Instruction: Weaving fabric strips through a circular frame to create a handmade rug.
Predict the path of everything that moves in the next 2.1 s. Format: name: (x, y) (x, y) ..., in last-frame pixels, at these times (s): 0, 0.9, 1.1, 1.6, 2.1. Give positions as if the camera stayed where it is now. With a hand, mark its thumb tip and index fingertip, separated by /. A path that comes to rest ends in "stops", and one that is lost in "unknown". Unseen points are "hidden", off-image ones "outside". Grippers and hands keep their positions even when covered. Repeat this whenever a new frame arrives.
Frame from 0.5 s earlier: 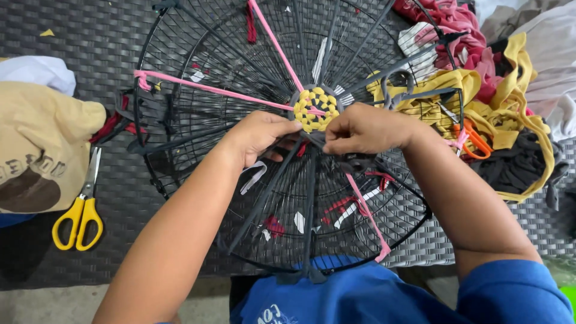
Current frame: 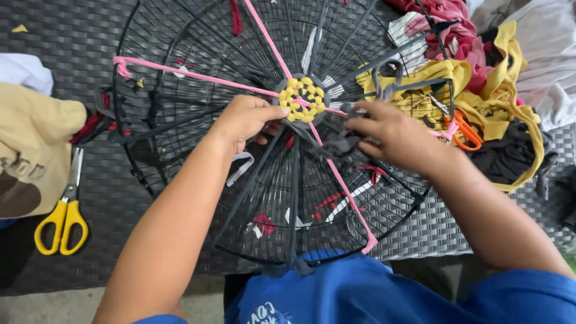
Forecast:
round black wire weaving frame with fabric spokes: (300, 102) (288, 100) (290, 108) stops
dark gray fabric strip: (344, 140) (293, 141) (295, 144) (293, 141) (294, 135)
right hand: (364, 146)/(347, 124) (306, 171)/(288, 118) (300, 163)/(299, 125) (299, 175)/(296, 128) (310, 146)/(306, 136)

